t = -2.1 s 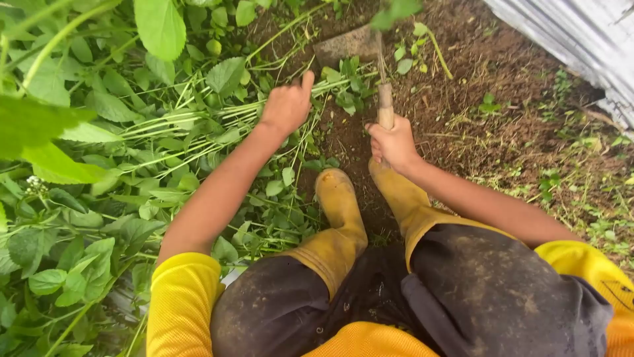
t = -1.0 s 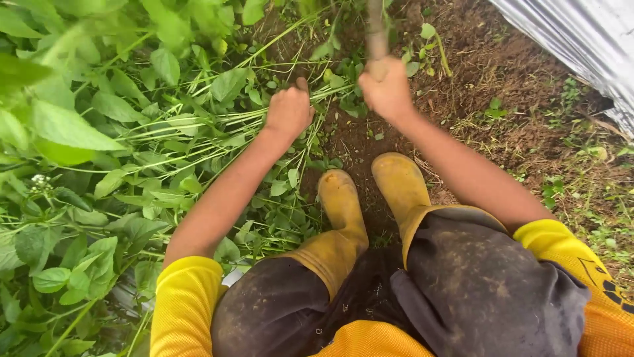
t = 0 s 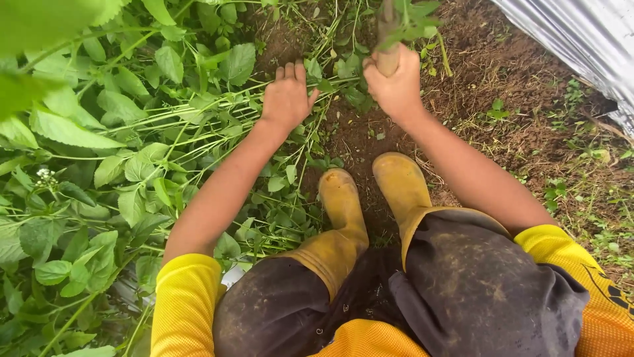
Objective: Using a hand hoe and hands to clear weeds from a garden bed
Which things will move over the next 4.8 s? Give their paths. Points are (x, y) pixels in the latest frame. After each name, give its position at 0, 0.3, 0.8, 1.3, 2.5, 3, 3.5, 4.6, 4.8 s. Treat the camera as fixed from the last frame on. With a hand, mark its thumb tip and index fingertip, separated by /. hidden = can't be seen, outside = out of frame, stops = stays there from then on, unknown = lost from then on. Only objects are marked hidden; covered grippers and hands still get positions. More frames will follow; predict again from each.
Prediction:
hand hoe with wooden handle: (388, 25) (373, 29) (378, 41) (385, 50) (386, 33) (385, 27) (350, 25) (331, 49) (349, 27)
bundle of long-stemmed weeds: (213, 111) (211, 113) (217, 123) (216, 128) (209, 145) (206, 155) (186, 155) (201, 160) (203, 160)
left hand: (321, 87)/(298, 63) (320, 90)/(297, 67) (320, 114)/(295, 87) (305, 133)/(295, 97) (293, 141)/(284, 130) (280, 149)/(278, 149) (280, 153)/(254, 106) (282, 159)/(278, 146) (274, 159)/(278, 144)
right hand: (364, 64)/(371, 70) (360, 95)/(363, 83) (367, 106)/(370, 106) (366, 105)/(368, 105) (358, 95)/(364, 94) (359, 91)/(365, 88) (342, 90)/(345, 92) (331, 114)/(329, 109) (328, 93)/(336, 92)

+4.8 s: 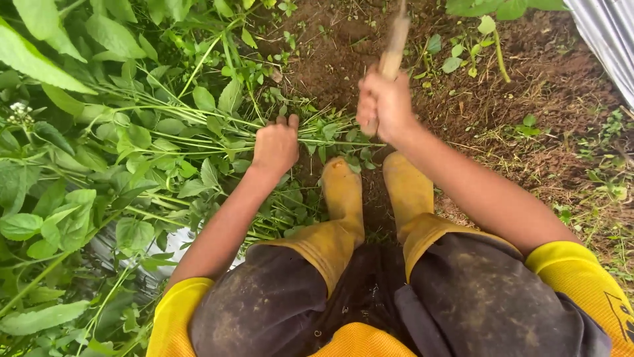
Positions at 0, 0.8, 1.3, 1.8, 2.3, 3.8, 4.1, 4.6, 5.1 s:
hand hoe with wooden handle: (402, 15) (382, 107) (331, 132) (408, 98) (459, 47) (449, 93) (476, 22) (478, 13) (441, 47)
bundle of long-stemmed weeds: (208, 131) (208, 137) (207, 141) (198, 145) (201, 150) (280, 144) stops
left hand: (282, 140)/(289, 126) (288, 147)/(286, 140) (290, 157)/(285, 153) (255, 153)/(258, 142) (257, 158)/(255, 152) (339, 129)/(321, 122) (338, 136)/(323, 129) (393, 90)/(377, 75) outside
right hand: (361, 85)/(372, 86) (381, 167)/(385, 168) (349, 185)/(350, 184) (401, 162)/(404, 161) (425, 114)/(431, 115) (436, 158)/(436, 151) (437, 98)/(438, 96) (438, 91)/(443, 90) (432, 119)/(433, 118)

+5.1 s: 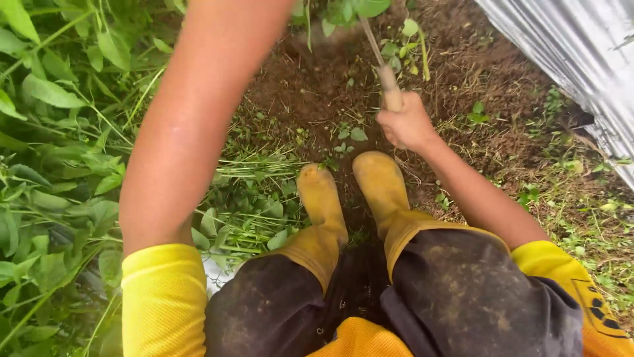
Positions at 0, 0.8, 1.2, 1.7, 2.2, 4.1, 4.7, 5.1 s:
hand hoe with wooden handle: (376, 52) (417, 83) outside outside outside outside (344, 11) outside
bunch of tall leafy weeds: hidden outside (156, 12) (201, 37) (202, 51) (219, 83) stops
left hand: (324, 6)/outside outside outside/(232, 6) (259, 20)/outside (261, 29)/(247, 12) (241, 63)/(252, 66) (278, 72)/(261, 54) (274, 75)/(259, 57)
right hand: (382, 120)/(382, 118) (414, 149)/(422, 152) outside outside/(319, 4) (310, 36)/(315, 36) (312, 34)/(314, 31) (324, 77)/(329, 76) (325, 49)/(331, 56)

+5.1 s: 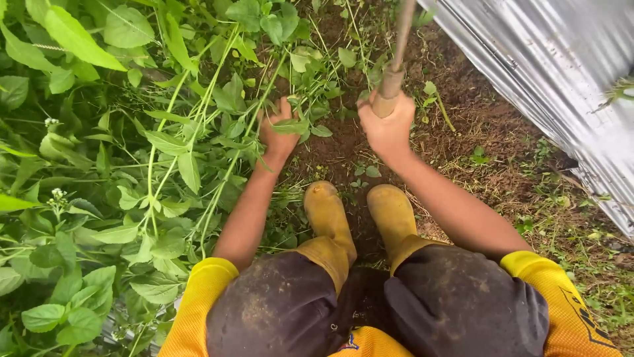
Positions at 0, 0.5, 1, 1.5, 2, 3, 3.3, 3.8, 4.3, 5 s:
hand hoe with wooden handle: (401, 45) (405, 46) (381, 48) (348, 65) (346, 65) (351, 71) (351, 57) (381, 63) (381, 76) (393, 95)
bunch of tall leafy weeds: (248, 124) (248, 126) (246, 124) (244, 125) (244, 143) (247, 172) (249, 167) (245, 169) (234, 159) (216, 156)
left hand: (297, 115)/(285, 100) (294, 111)/(284, 98) (292, 114)/(284, 102) (290, 115)/(282, 102) (294, 134)/(287, 120) (330, 143)/(325, 119) (330, 147)/(309, 111) (325, 145)/(310, 112) (281, 130)/(282, 111) (260, 115)/(249, 97)
right hand: (361, 101)/(368, 107) (369, 105)/(376, 110) (357, 113)/(363, 114) (346, 127)/(348, 126) (337, 128)/(338, 129) (348, 135)/(349, 137) (355, 121)/(355, 119) (369, 131)/(372, 130) (376, 134)/(380, 134) (386, 149)/(391, 150)

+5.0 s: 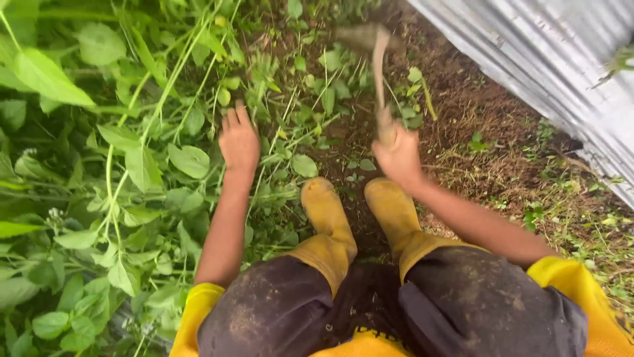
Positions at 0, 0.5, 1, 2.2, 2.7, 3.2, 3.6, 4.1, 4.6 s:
hand hoe with wooden handle: (379, 84) (554, 106) (523, 97) (499, 90) (483, 86) (435, 135) (431, 133) (417, 135) (421, 104)
bunch of tall leafy weeds: (203, 159) (194, 135) stops
small weed sprig: hidden (419, 48) (411, 72) (379, 109) (361, 124) (321, 106) hidden hidden hidden
left hand: (248, 114)/(235, 96) (409, 76)/(389, 100) (391, 91)/(386, 101) (373, 126)/(373, 120) (360, 136)/(358, 132) (320, 109)/(307, 114) (375, 26)/(337, 11) (354, 4)/(356, 15) (359, 2)/outside
right hand: (376, 141)/(380, 141) (446, 141)/(454, 151) (448, 148)/(454, 161) (428, 141)/(434, 147) (424, 145)/(430, 149) (434, 185)/(437, 183) (432, 181)/(441, 183) (416, 184)/(429, 185) (421, 162)/(431, 168)

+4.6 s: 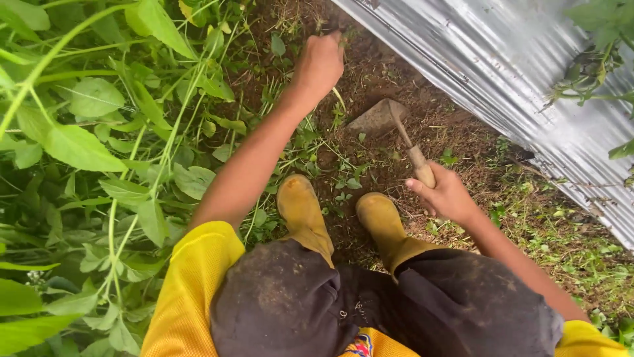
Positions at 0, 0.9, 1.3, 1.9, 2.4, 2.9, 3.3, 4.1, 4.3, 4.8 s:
hand hoe with wooden handle: (403, 134) (386, 77) (345, 71) (382, 56) (406, 50) (400, 45) (366, 47) (425, 42) (352, 75) (362, 75)
left hand: (341, 49)/(342, 43) (314, 74)/(317, 84) (300, 81)/(290, 72) (309, 94)/(297, 88) (305, 97)/(295, 93) (306, 101)/(295, 98) (306, 100)/(296, 97) (307, 106)/(298, 102) (305, 103)/(295, 99) (317, 74)/(305, 68)
right hand: (410, 184)/(418, 188) (374, 121)/(383, 132) (352, 114)/(353, 120) (353, 97)/(364, 106) (361, 92)/(367, 101) (357, 95)/(363, 104) (356, 112)/(360, 114) (362, 98)/(371, 107) (356, 129)/(363, 134) (359, 126)/(360, 127)

